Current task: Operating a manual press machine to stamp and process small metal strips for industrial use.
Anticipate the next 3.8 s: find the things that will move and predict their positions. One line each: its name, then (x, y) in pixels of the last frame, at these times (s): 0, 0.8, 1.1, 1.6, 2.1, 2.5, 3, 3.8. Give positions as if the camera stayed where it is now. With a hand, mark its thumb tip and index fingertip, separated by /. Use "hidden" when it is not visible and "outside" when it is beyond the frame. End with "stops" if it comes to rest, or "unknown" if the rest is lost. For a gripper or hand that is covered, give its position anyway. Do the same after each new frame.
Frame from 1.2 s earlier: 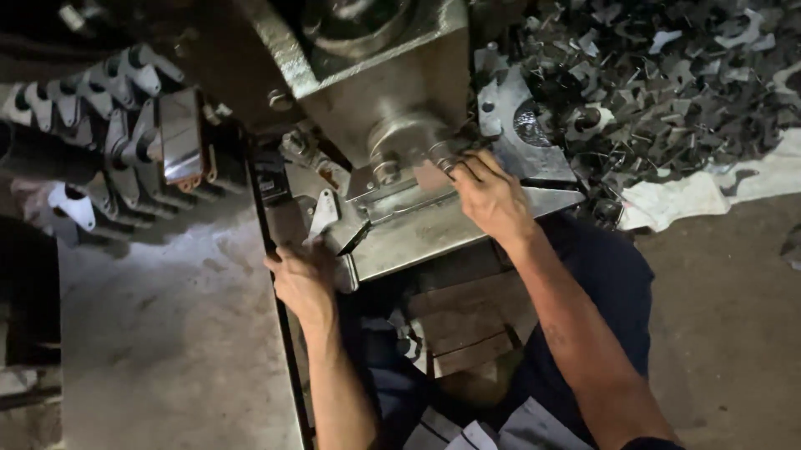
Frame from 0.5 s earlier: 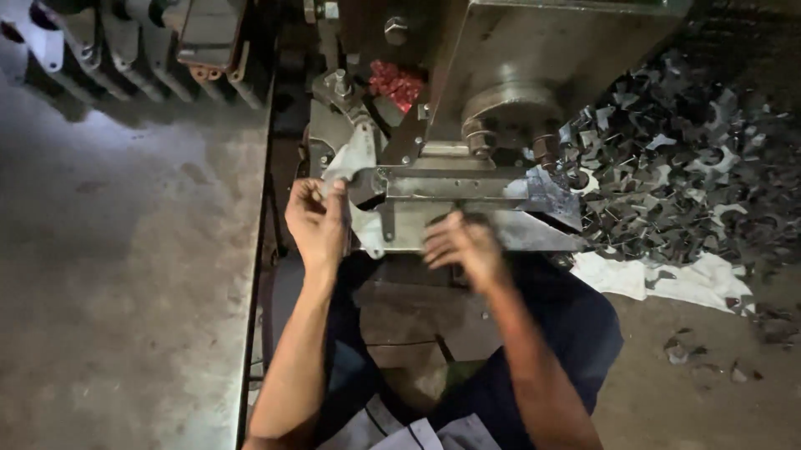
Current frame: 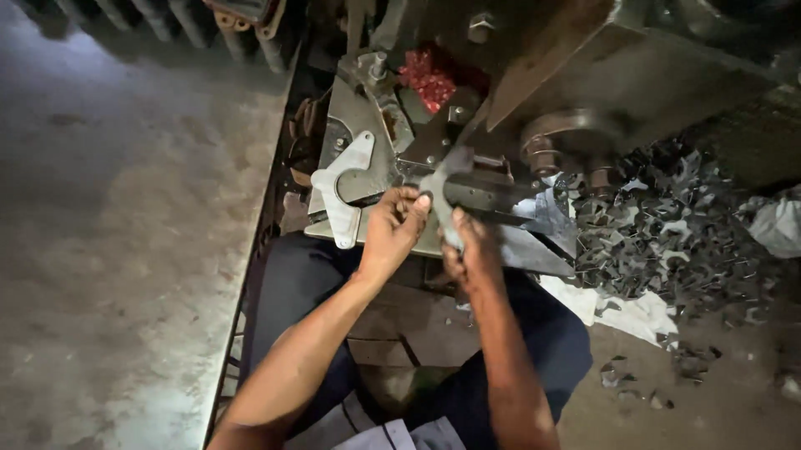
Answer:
three-armed metal plate with round notch: (441, 190) (443, 186) (451, 187) (448, 220) (493, 207) (499, 198) (498, 196) (505, 197)
left hand: (426, 201)/(420, 200) (428, 204)/(425, 195) (438, 213)/(437, 189) (434, 200)/(435, 199) (463, 239)/(469, 228) (460, 236)/(464, 226) stops
right hand: (457, 213)/(443, 233) (461, 202)/(446, 224) (522, 198)/(461, 218) (523, 230)/(493, 215) (499, 221)/(495, 213) (507, 228)/(496, 214) (504, 226)/(493, 211) (515, 206)/(551, 187)

